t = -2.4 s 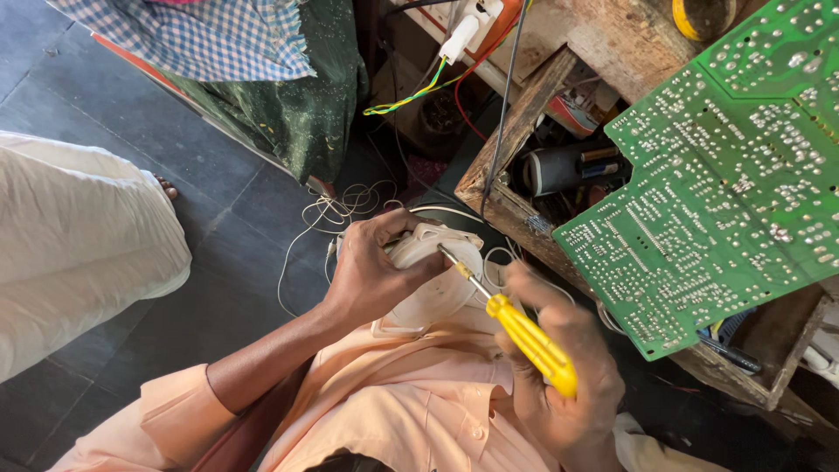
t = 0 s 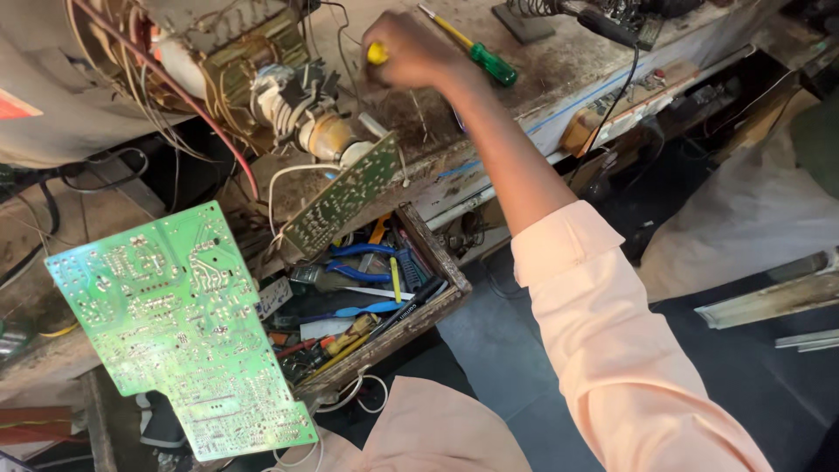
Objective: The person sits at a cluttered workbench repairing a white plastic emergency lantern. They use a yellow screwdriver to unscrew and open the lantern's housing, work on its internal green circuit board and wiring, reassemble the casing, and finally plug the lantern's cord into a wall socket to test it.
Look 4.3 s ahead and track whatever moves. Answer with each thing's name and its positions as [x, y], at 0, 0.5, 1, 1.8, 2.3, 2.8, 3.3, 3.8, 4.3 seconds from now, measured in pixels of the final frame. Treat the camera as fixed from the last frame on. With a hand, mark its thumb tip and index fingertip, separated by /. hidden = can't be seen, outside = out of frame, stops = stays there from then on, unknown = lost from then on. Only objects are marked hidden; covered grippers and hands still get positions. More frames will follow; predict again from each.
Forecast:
yellow-handled screwdriver: [376, 54] hidden hidden outside outside outside outside outside outside

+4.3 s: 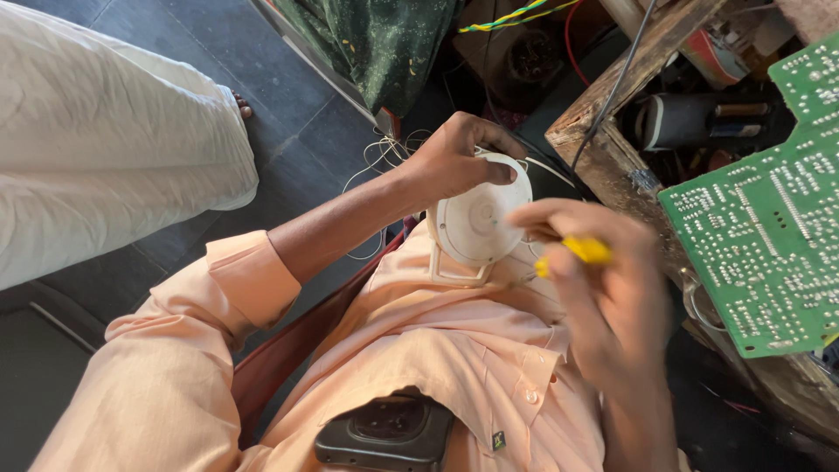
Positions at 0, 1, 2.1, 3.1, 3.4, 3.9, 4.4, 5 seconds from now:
yellow-handled screwdriver: [566, 257] [550, 256] [528, 262] [519, 276] [521, 271] [522, 272] [515, 279] outside
round white plastic lantern with green face and cord: [480, 215] [482, 212] [483, 211] [482, 212] [484, 212] [483, 211] [485, 210] [430, 196]
left hand: [512, 178]/[522, 161] [509, 178]/[522, 159] [512, 180]/[522, 159] [510, 181]/[520, 160] [513, 183]/[523, 159] [514, 183]/[526, 160] [515, 185]/[525, 162] [452, 196]/[475, 163]
right hand: [551, 256]/[560, 224] [541, 271]/[609, 240] [534, 273]/[569, 247] [500, 283]/[567, 240] [502, 278]/[578, 225] [504, 288]/[566, 243] [497, 295]/[554, 267] outside

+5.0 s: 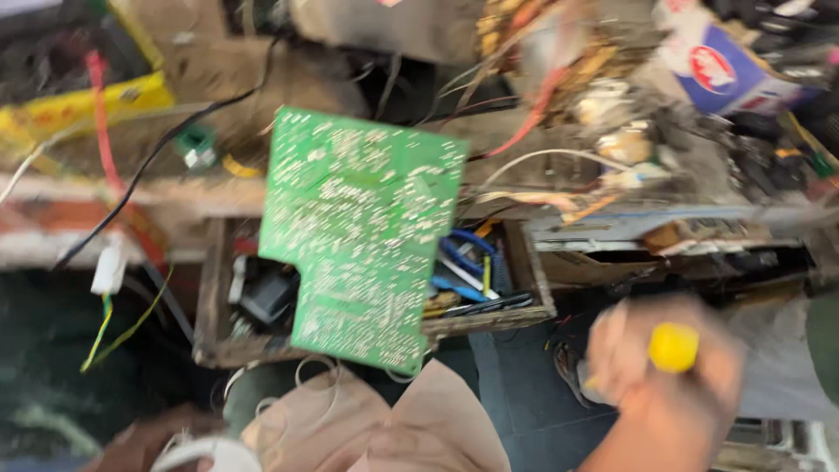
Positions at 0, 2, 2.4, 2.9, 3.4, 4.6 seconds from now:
yellow-handled screwdriver: [669, 350] hidden [286, 408] [269, 401] [265, 399] [288, 425]
round white plastic lantern with green face and cord: [207, 459] [254, 462] [246, 471] [247, 468] stops
left hand: [224, 440]/[228, 392] [245, 448]/[217, 429] [249, 450]/[216, 428] [250, 447]/[212, 434] [252, 445]/[211, 434] [246, 433]/[231, 418]

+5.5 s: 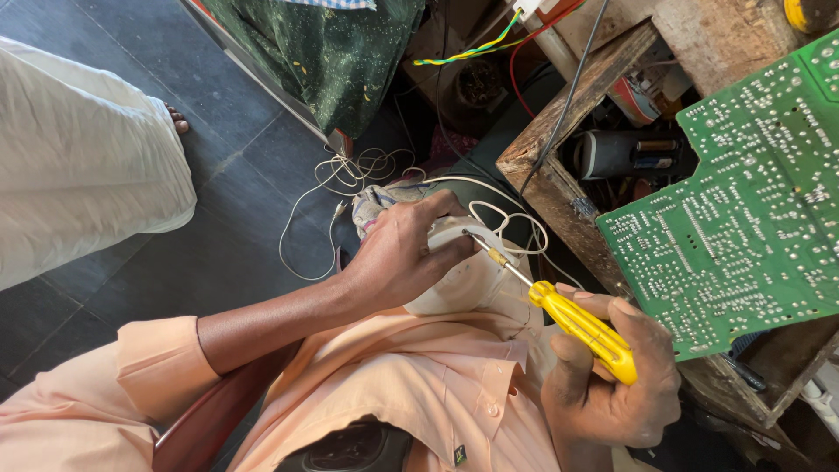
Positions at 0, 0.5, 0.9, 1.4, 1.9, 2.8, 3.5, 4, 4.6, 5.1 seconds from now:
yellow-handled screwdriver: [552, 303] [544, 308] [542, 318] [542, 325] [527, 321] [502, 352] [493, 325] [498, 319] [499, 346] [492, 319]
round white plastic lantern with green face and cord: [452, 269] [450, 270] [449, 272] [452, 273] [457, 223] [468, 241] [466, 240] [469, 242] stops
left hand: [474, 248]/[463, 225] [475, 250]/[463, 225] [473, 254]/[463, 222] [471, 256]/[463, 224] [473, 232]/[465, 191] [476, 257]/[474, 219] [475, 252]/[473, 215] [473, 253]/[478, 215] [474, 256]/[477, 221] [476, 257]/[483, 222]
right hand: [566, 334]/[625, 297] [552, 333]/[617, 301] [530, 320]/[605, 301] [561, 344]/[596, 314] [536, 353]/[556, 323] [507, 372]/[513, 338] [505, 371]/[505, 331] [498, 373]/[506, 320] [502, 355]/[486, 324] [495, 389]/[498, 331]

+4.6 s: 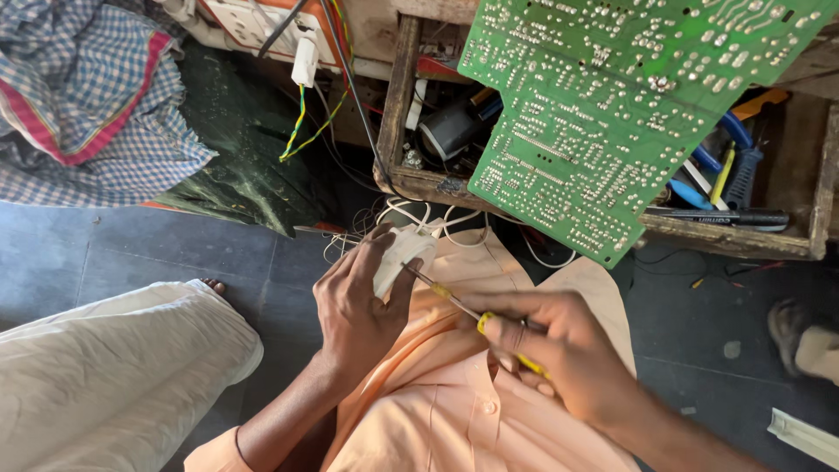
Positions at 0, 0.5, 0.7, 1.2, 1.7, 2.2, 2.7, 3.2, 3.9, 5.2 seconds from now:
yellow-handled screwdriver: [485, 323] [458, 304] [467, 314] [469, 318] [444, 283] [444, 279] [444, 283] [443, 279] [441, 277] [410, 327]
round white plastic lantern with green face and cord: [399, 260] [403, 257] [401, 256] [389, 256] [370, 282] [372, 282] [379, 282] [382, 282] [380, 282] [370, 250]
left hand: [412, 263]/[390, 236] [415, 262]/[395, 234] [413, 264]/[391, 234] [400, 257]/[375, 229] [381, 268]/[377, 233] [383, 266]/[377, 232] [390, 272]/[380, 230] [393, 270]/[382, 227] [391, 270]/[385, 229] [370, 229]/[360, 197]
right hand: [486, 331]/[467, 310] [502, 363]/[467, 313] [492, 344]/[465, 302] [476, 329]/[451, 291] [477, 319]/[460, 289] [475, 319]/[460, 286] [482, 336]/[457, 286] [479, 326]/[457, 288] [475, 324]/[450, 282] [449, 345]/[434, 319]

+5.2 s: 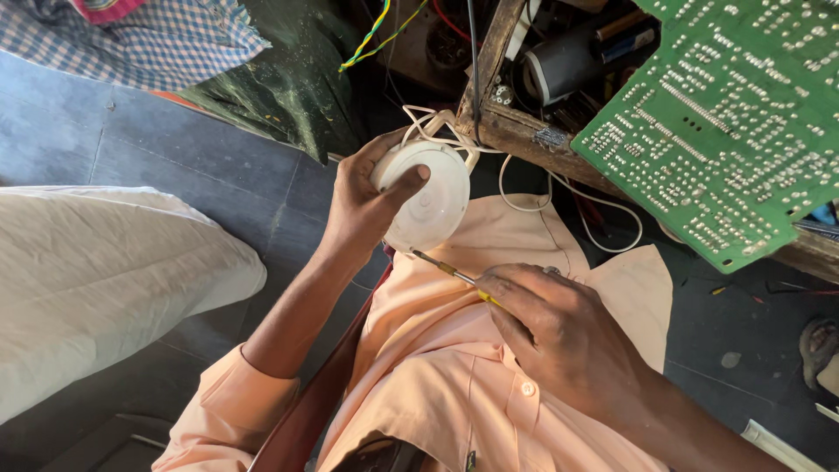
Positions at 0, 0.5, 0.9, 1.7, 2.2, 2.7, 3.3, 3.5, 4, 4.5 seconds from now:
yellow-handled screwdriver: [485, 295] [473, 279] [494, 282] outside outside stops
round white plastic lantern with green face and cord: [422, 195] [426, 196] [427, 196] [433, 206] [418, 235] [394, 261] [394, 247] [401, 261] [294, 184] [393, 233]
left hand: [429, 172]/[422, 133] [433, 174]/[424, 134] [436, 175]/[428, 134] [417, 201]/[429, 162] [405, 232]/[421, 189] [415, 338]/[402, 197] [308, 197]/[376, 183] [344, 239]/[386, 199] [215, 146]/[272, 129] [309, 173]/[396, 166]
right hand: [497, 316]/[486, 284] [498, 321]/[486, 282] [493, 300]/[478, 276] outside outside [465, 267]/[445, 180] [471, 207]/[446, 183] [545, 161]/[542, 111] [434, 268]/[402, 215] [457, 250]/[392, 224]

